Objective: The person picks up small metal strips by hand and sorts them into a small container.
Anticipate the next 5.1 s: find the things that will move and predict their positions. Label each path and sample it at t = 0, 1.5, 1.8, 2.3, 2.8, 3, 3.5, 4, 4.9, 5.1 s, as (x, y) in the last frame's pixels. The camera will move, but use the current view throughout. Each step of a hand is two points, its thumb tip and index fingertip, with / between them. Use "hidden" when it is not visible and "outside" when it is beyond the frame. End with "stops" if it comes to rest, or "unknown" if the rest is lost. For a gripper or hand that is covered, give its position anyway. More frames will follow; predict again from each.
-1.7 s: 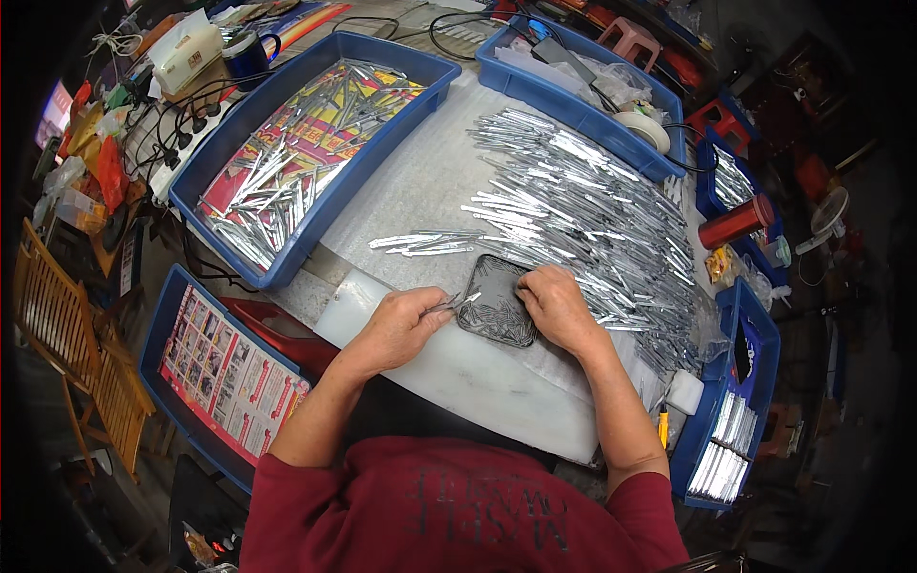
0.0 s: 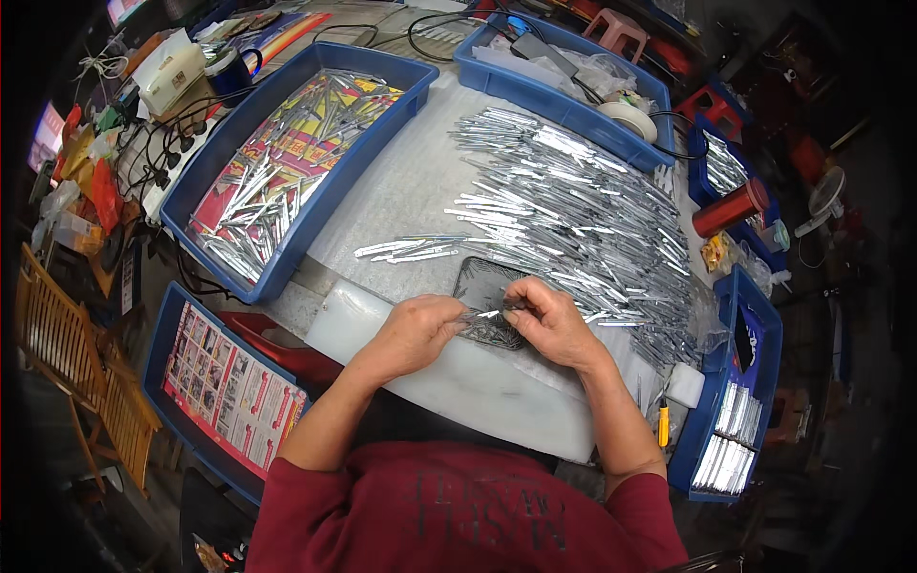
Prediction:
bunch of thin silver metal strips: (471, 317) (479, 308) (481, 294) (464, 290) (463, 286) (474, 283) (481, 279) (479, 277) (482, 301) (480, 304)
left hand: (462, 323)/(463, 316) (470, 317)/(467, 312) (472, 308)/(467, 305) (456, 300)/(447, 297) (456, 299)/(444, 299) (481, 294)/(470, 292) (485, 288)/(479, 285) (483, 283)/(473, 291) (472, 311)/(476, 300) (466, 308)/(473, 300)
right hand: (509, 314)/(511, 300) (512, 299)/(503, 287) (516, 285)/(510, 278) (502, 285)/(503, 283) (509, 289)/(512, 284) (502, 296)/(505, 291) (499, 295)/(502, 290) (495, 290)/(493, 294) (518, 298)/(522, 298) (518, 300)/(521, 302)

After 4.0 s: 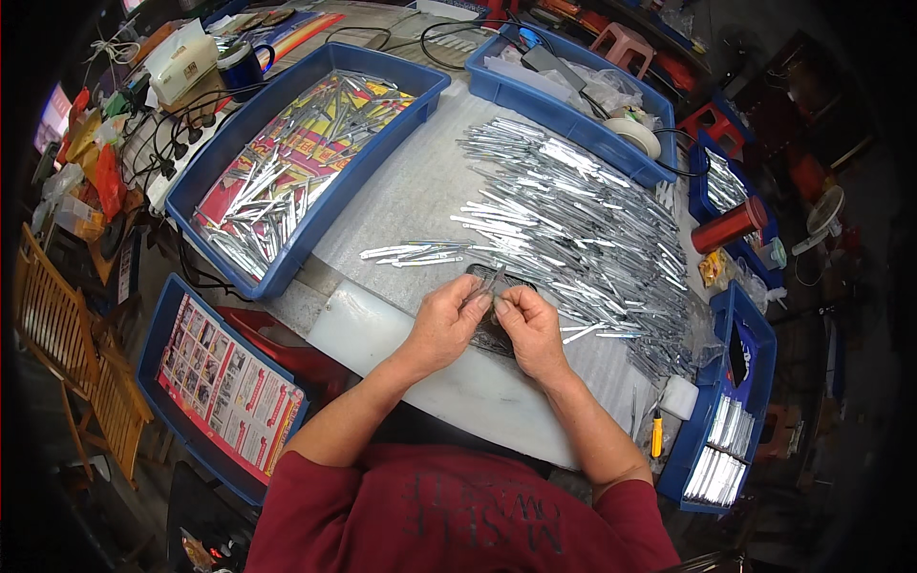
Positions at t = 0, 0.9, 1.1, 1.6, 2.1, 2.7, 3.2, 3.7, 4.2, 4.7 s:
bunch of thin silver metal strips: (483, 289) (485, 313) (483, 316) (482, 328) (481, 322) (464, 177) (508, 147) hidden hidden hidden
left hand: (486, 295)/(477, 302) (475, 322)/(479, 311) (469, 319)/(476, 311) (469, 332)/(476, 325) (468, 328)/(473, 322) (450, 185)/(459, 172) (490, 152)/(508, 141) (467, 157)/(476, 142) (433, 244)/(429, 235) (432, 232)/(427, 225)
right hand: (498, 302)/(495, 306) (520, 311)/(524, 312) (521, 313)/(523, 315) (514, 325)/(514, 327) (513, 314)/(518, 316) (514, 320)/(514, 316) (511, 322)/(513, 317) (516, 320)/(515, 317) (520, 313)/(518, 312) (537, 305)/(534, 304)

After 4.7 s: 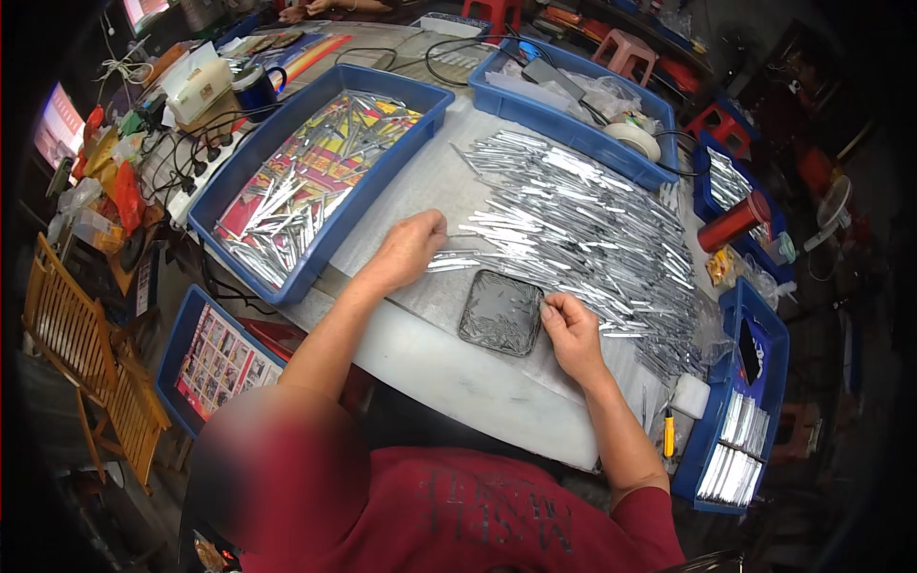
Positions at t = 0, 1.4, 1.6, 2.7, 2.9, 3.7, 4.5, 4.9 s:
bunch of thin silver metal strips: (450, 236) (449, 314) (448, 315) (458, 318) (462, 320) (485, 317) (498, 320) (499, 316)
left hand: (443, 241)/(438, 235) (443, 323)/(448, 317) (440, 327)/(448, 320) (453, 330)/(458, 324) (461, 330)/(464, 324) (480, 321)/(488, 321) (491, 328)/(495, 327) (492, 326)/(496, 328)
right hand: (545, 308)/(542, 307) (532, 309)/(533, 303) (535, 307)/(536, 302) (532, 301)/(532, 299) (531, 303)/(524, 296) (525, 294)/(521, 300) (520, 302)/(518, 306) (529, 295)/(521, 302)

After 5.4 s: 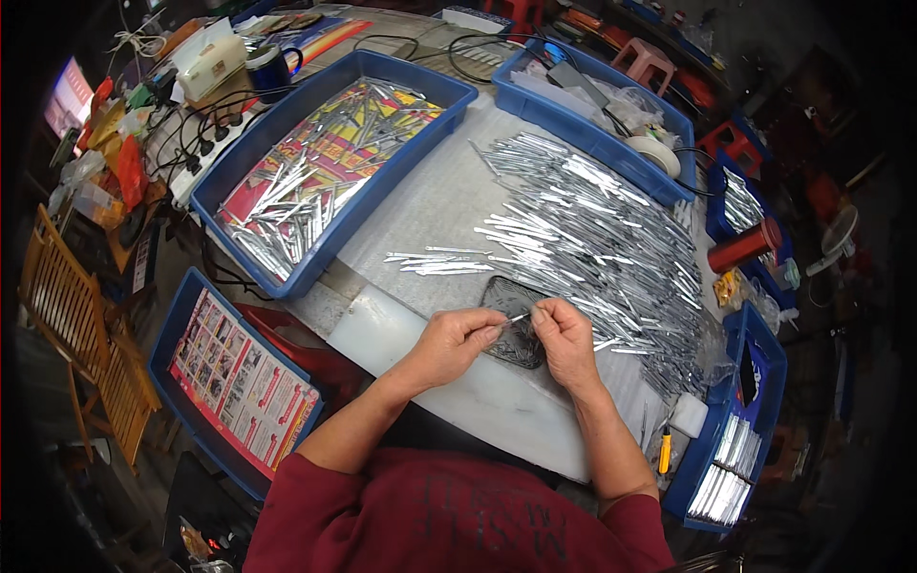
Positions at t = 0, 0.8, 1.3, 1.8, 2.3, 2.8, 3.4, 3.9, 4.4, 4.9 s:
bunch of thin silver metal strips: (507, 321) (470, 229) (468, 299) (474, 322) (491, 325) (505, 329) (510, 328) (533, 318) (431, 240) (441, 259)
left hand: (498, 331)/(502, 328) (466, 236)/(459, 231) (461, 306)/(468, 301) (474, 329)/(473, 326) (488, 333)/(487, 331) (501, 338)/(500, 335) (507, 336)/(505, 336) (525, 326)/(520, 322) (430, 251)/(429, 242) (440, 270)/(434, 268)
right hand: (534, 311)/(529, 316) (555, 315)/(549, 319) (537, 319)/(540, 315) (534, 313)/(533, 312) (534, 321)/(533, 303) (534, 315)/(531, 312) (536, 315)/(531, 313) (552, 306)/(550, 311) (561, 311)/(555, 310) (560, 319)/(553, 317)

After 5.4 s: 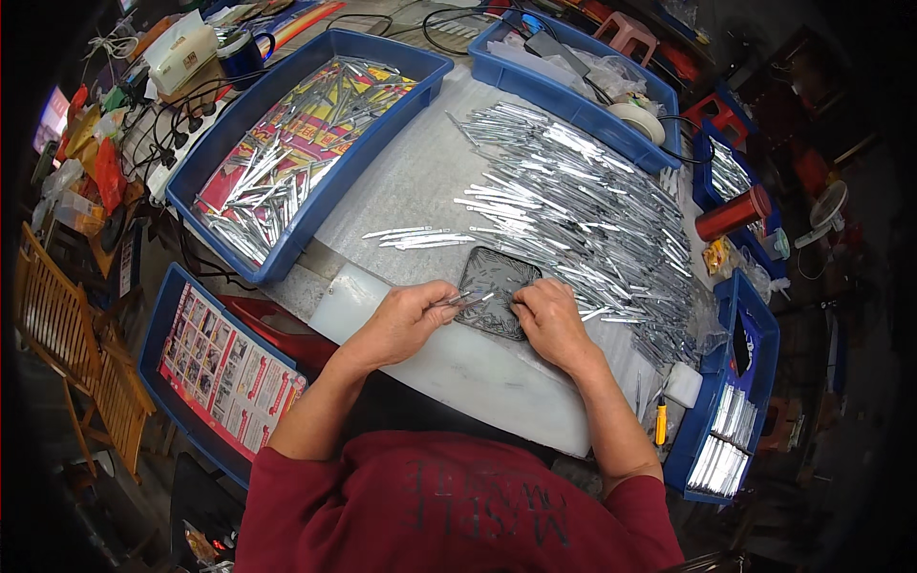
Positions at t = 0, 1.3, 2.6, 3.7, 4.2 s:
bunch of thin silver metal strips: (458, 299) (468, 311) (493, 310) (494, 302) (395, 216)
left hand: (455, 311)/(455, 307) (462, 322)/(462, 315) (482, 318)/(483, 313) (485, 312)/(489, 305) (392, 228)/(387, 221)
right hand: (518, 306)/(520, 300) (531, 301)/(528, 294) (526, 289)/(520, 288) (524, 289)/(522, 293) (542, 285)/(535, 287)

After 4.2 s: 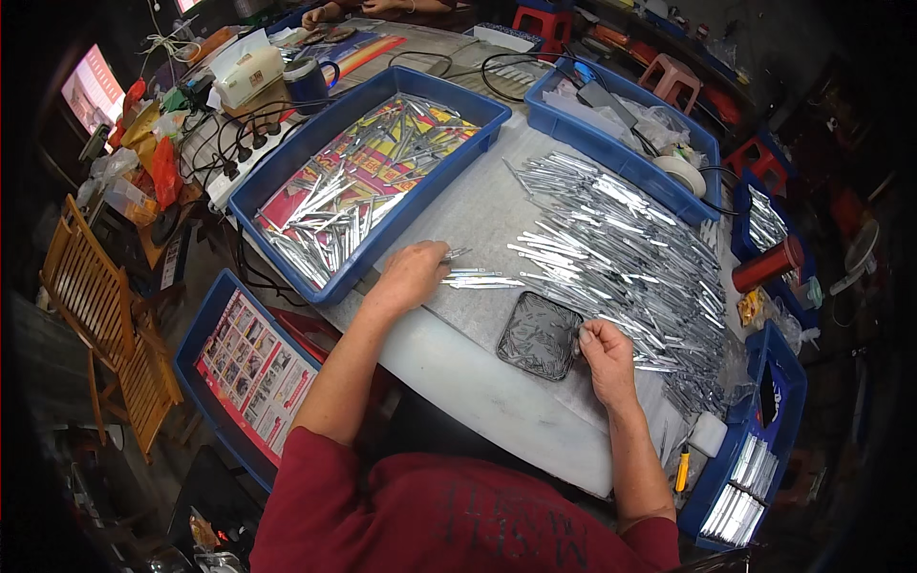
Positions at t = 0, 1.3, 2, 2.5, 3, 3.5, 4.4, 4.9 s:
bunch of thin silver metal strips: (451, 255) (508, 313) (482, 317) (480, 332) (475, 335) (476, 340) (486, 346) (504, 349)
left hand: (448, 266)/(443, 259) (528, 323)/(532, 326) (501, 319)/(511, 317) (494, 338)/(498, 335) (487, 341)/(492, 337) (488, 344)/(493, 342) (494, 353)/(497, 351) (513, 357)/(518, 353)
right hand: (583, 331)/(576, 332) (577, 337)/(577, 331) (578, 342)/(581, 336) (551, 347)/(550, 340) (534, 347)/(531, 338) (561, 337)/(563, 330) (561, 342)/(559, 334) (569, 340)/(567, 331)

